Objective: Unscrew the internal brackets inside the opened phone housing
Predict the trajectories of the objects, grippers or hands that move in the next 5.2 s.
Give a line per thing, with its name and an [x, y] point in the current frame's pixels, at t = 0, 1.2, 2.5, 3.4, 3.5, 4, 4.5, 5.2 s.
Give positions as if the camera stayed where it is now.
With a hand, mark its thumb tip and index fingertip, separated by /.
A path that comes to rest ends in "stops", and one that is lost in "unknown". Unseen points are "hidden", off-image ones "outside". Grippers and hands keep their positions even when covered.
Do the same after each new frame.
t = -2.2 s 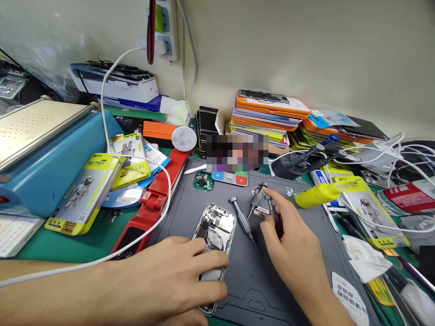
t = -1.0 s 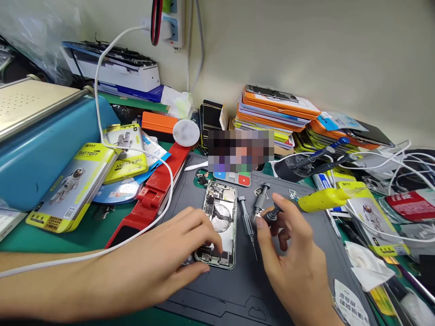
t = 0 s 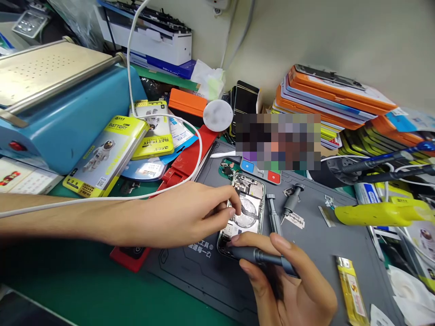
gray precision screwdriver: [262, 258] [281, 250] [270, 261] [262, 265] [256, 270] [254, 267] [251, 266] [291, 266]
left hand: [230, 212]/[238, 216] [224, 245]/[228, 247] [233, 218]/[227, 219] [227, 225]/[229, 236] [227, 226]/[230, 237] [226, 228]/[230, 239] [226, 228]/[229, 240] [227, 235]/[232, 248]
right hand: [246, 259]/[271, 236] [264, 254]/[302, 226] [252, 254]/[256, 235] [251, 261]/[267, 243] [247, 262]/[261, 251] [250, 267]/[261, 259] [258, 277]/[271, 254] [262, 258]/[316, 247]

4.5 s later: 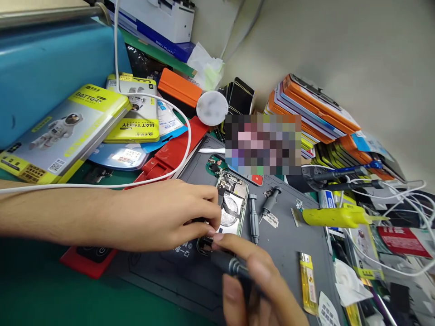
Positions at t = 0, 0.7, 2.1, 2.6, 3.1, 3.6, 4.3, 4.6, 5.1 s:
gray precision screwdriver: [235, 267] [271, 265] [246, 264] [240, 272] [261, 263] [298, 264] [282, 267] [291, 265] [261, 260]
left hand: [209, 225]/[211, 237] [210, 232]/[213, 245] [215, 220]/[211, 228] [217, 223]/[213, 231] [209, 233]/[214, 246] [211, 233]/[213, 243] [216, 233]/[212, 246] [219, 223]/[202, 237] [218, 216]/[198, 227]
right hand: [239, 275]/[261, 257] [242, 256]/[300, 250] [228, 258]/[259, 243] [240, 275]/[265, 263] [238, 258]/[288, 239] [270, 254]/[348, 239] [259, 265]/[276, 247] [266, 261]/[274, 252] [243, 252]/[275, 224]

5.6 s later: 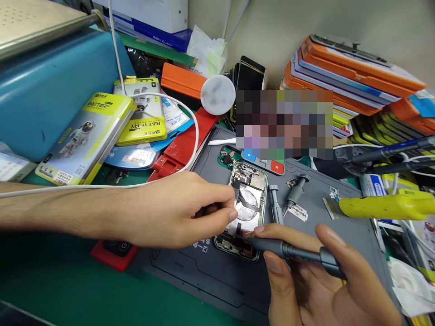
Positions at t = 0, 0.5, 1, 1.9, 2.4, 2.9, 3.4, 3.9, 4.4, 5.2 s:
gray precision screwdriver: [294, 252] [288, 260] [285, 252] [266, 248] [297, 247] [334, 243] [379, 239] [328, 176] [308, 176] [319, 177]
left hand: [233, 214]/[211, 223] [229, 218]/[210, 225] [235, 194]/[225, 208] [232, 215]/[222, 225] [223, 224]/[232, 238] [225, 230]/[230, 240] [230, 233]/[229, 241] [235, 215]/[234, 222] [233, 219]/[235, 230] [236, 205]/[232, 218]
right hand: [263, 245]/[316, 217] [268, 251]/[295, 228] [260, 238]/[291, 207] [270, 258]/[261, 228] [266, 238]/[321, 214] unknown

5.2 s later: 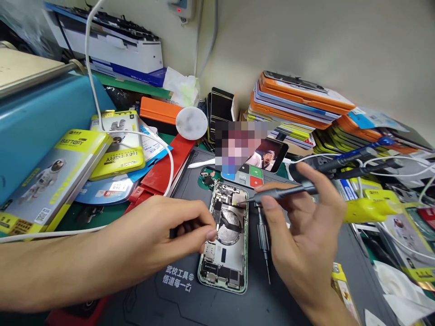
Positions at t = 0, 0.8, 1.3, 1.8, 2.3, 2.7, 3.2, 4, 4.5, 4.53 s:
gray precision screwdriver: [282, 193] [266, 224] [270, 196] [261, 194] [273, 194] [273, 223] [278, 216] [249, 225] [241, 236] [241, 236]
left hand: [213, 230]/[211, 244] [212, 246]/[217, 253] [215, 242]/[215, 250] [213, 247]/[214, 252] [214, 239]/[216, 246] [212, 241]/[216, 248] [212, 242]/[213, 251] [195, 242]/[204, 253] [187, 252]/[205, 264] [187, 253]/[205, 265]
right hand: [264, 201]/[300, 163] [260, 230]/[289, 184] [253, 203]/[283, 166] [255, 208]/[269, 166] [259, 201]/[290, 164] [272, 223]/[293, 181] [270, 222]/[300, 180] [242, 239]/[254, 198] [249, 255]/[250, 218] [250, 252]/[248, 217]

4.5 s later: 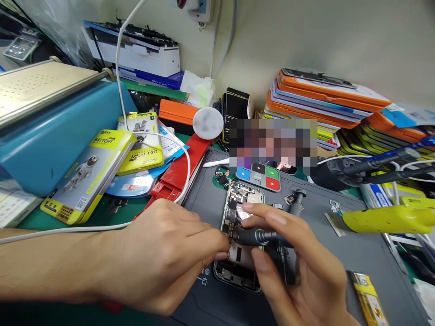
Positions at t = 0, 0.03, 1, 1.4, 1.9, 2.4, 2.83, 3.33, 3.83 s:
gray precision screwdriver: [260, 236] [260, 237] [269, 238] [267, 241] [282, 243] [274, 246] [277, 249] [269, 250] [272, 250]
left hand: [205, 247]/[222, 261] [205, 248]/[223, 262] [203, 271]/[216, 285] [205, 271]/[214, 283] [203, 273]/[213, 283] [210, 273]/[211, 282] [211, 268]/[205, 288] [215, 271]/[206, 289] [216, 272]/[201, 289]
right hand: [267, 257]/[271, 217] [268, 254]/[269, 216] [256, 248]/[276, 215] [256, 250]/[270, 223] [263, 248]/[294, 211] [260, 256]/[282, 224] [261, 259]/[289, 227] [254, 260]/[279, 232] [256, 260]/[279, 228]

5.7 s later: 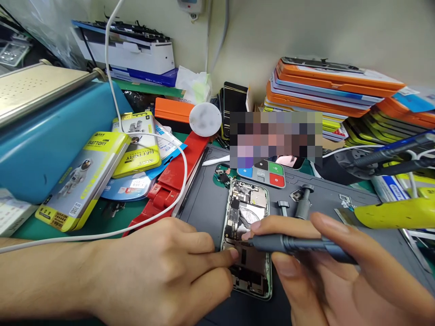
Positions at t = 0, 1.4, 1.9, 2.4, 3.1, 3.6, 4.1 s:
gray precision screwdriver: [298, 245] [263, 251] [263, 241] [259, 244] [262, 247] [317, 236] [312, 232]
right hand: [272, 258]/[300, 219] [281, 260]/[253, 226] [274, 253]/[259, 218] [284, 260]/[271, 219] [264, 254]/[262, 219] [315, 243]/[363, 189] [309, 235]/[347, 191]

